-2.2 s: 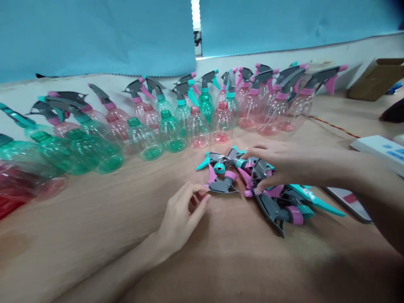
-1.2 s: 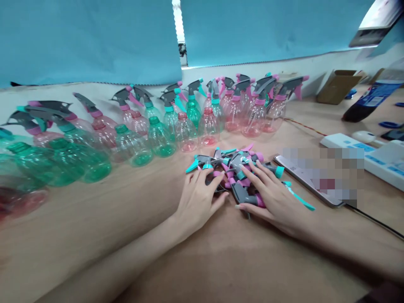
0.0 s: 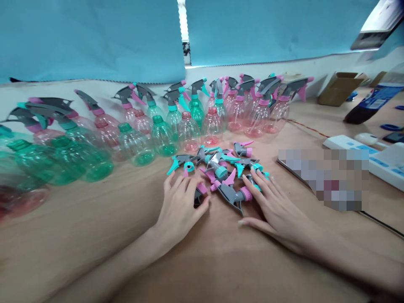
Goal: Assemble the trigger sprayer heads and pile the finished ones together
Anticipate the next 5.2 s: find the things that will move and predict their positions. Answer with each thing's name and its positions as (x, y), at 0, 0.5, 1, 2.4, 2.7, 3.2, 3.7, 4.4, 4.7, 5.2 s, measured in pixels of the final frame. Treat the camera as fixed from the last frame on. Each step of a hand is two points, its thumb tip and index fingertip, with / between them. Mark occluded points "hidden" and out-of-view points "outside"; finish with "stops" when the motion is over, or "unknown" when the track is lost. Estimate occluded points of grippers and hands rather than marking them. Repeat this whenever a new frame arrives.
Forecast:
pile of pink, teal and grey sprayer heads: (232, 173) (223, 162) stops
left hand: (205, 194)/(204, 186) (210, 205)/(211, 193) (206, 204)/(206, 191) (213, 209)/(211, 197) (215, 211)/(214, 200) (212, 206)/(209, 193) (212, 207)/(208, 193) (212, 206)/(209, 194) (211, 206)/(209, 194) (208, 206)/(208, 197)
right hand: (241, 220)/(241, 177) (226, 191)/(224, 190) unknown

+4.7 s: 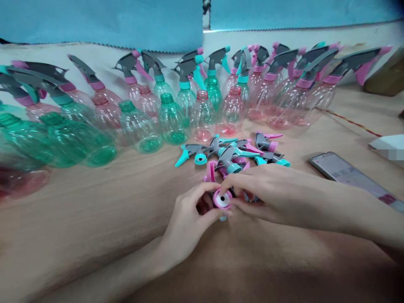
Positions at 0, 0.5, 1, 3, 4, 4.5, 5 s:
pink and grey sprayer head: (218, 195) (218, 196) (219, 198) (146, 194) (115, 185) stops
teal and grey sprayer head: (194, 153) (194, 153) (194, 153) (194, 153) (208, 164) (211, 184) (202, 181)
left hand: (228, 210)/(225, 196) (224, 210)/(224, 199) (226, 213)/(227, 199) (151, 203)/(150, 188) (167, 219)/(173, 203) (192, 204)/(198, 193) (199, 206)/(204, 188)
right hand: (236, 198)/(227, 199) (228, 203)/(223, 197) (235, 202)/(228, 197) (228, 222)/(229, 228) (212, 180)/(202, 164) (218, 197)/(204, 181) (214, 194)/(202, 177)

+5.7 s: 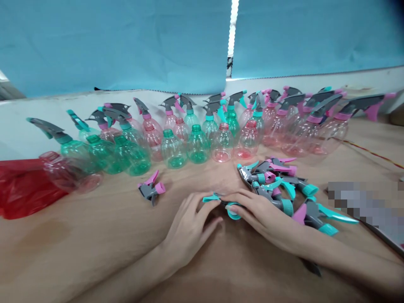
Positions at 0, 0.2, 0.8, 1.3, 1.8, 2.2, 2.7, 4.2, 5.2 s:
teal and grey sprayer head: (224, 205) (221, 211) (213, 214) (211, 202) (212, 202) (212, 203) (207, 204) (211, 205) (212, 207)
left hand: (217, 217)/(221, 204) (227, 226)/(221, 202) (218, 220)/(220, 205) (214, 217)/(220, 200) (215, 216)/(223, 203) (217, 215)/(219, 197) (216, 214)/(214, 201) (217, 217)/(216, 201) (218, 219)/(219, 206)
right hand: (230, 209)/(218, 201) (228, 207)/(221, 208) (223, 211)/(219, 216) (215, 207)/(211, 197) (219, 205)/(217, 198) (218, 203)/(219, 194) (225, 209)/(218, 222) (230, 204)/(229, 211) (231, 209)/(224, 215)

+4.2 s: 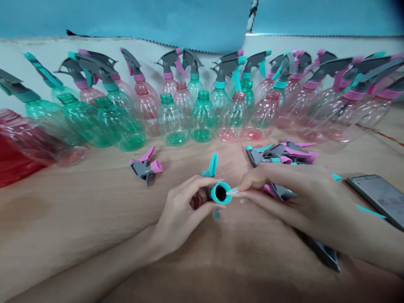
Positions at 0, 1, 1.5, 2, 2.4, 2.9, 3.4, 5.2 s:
teal and grey sprayer head: (217, 189) (218, 193) (220, 194) (220, 195) (221, 198) (219, 193) (220, 196) (163, 189)
teal and grey sprayer head: (294, 184) (294, 184) (294, 184) (294, 184) (294, 184) (294, 184) (294, 184) (312, 191)
left hand: (222, 204)/(222, 186) (223, 205)/(225, 191) (224, 208)/(227, 193) (225, 209)/(228, 195) (226, 214)/(229, 201) (222, 207)/(228, 190) (225, 211)/(228, 194) (303, 196)/(294, 181)
right hand: (247, 192)/(244, 199) (242, 196)/(233, 202) (241, 203)/(234, 204) (242, 205)/(234, 203) (238, 211)/(227, 211) (242, 203)/(249, 213) (234, 201)/(238, 205) (348, 253)/(334, 238)

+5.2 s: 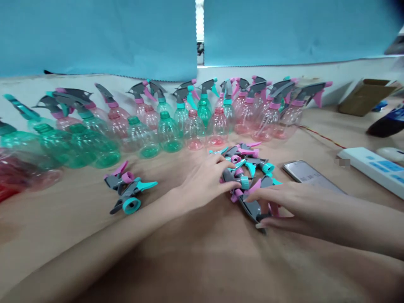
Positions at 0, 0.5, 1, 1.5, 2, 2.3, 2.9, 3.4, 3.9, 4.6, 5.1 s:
teal and grey sprayer head: (234, 178) (238, 173) (191, 185) (186, 188) (189, 189) (189, 189) (188, 187) (187, 186) (182, 184) (185, 185) (186, 187)
left hand: (239, 185)/(235, 175) (238, 182)/(238, 177) (199, 195)/(197, 184) (197, 199)/(193, 191) (196, 201)/(196, 191) (195, 200)/(196, 191) (193, 200)/(195, 188) (195, 198)/(195, 188) (190, 196)/(189, 188) (191, 196)/(191, 187) (188, 198)/(192, 190)
right hand: (265, 220)/(257, 212) (265, 204)/(263, 199) unknown

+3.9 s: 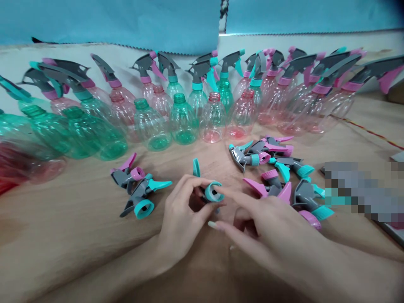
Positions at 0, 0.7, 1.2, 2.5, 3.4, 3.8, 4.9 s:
teal and grey sprayer head: (209, 190) (210, 190) (213, 194) (219, 195) (222, 200) (216, 193) (219, 198)
left hand: (212, 200)/(213, 191) (212, 200)/(213, 190) (209, 202)/(216, 194) (212, 204)/(224, 194) (220, 210)/(230, 200) (217, 204)/(224, 192) (218, 208)/(226, 202)
right hand: (221, 222)/(211, 193) (223, 211)/(217, 195) (224, 207)/(218, 197) (223, 208)/(227, 203) (236, 203)/(232, 209) (231, 199)/(234, 202) (236, 197)/(237, 207)

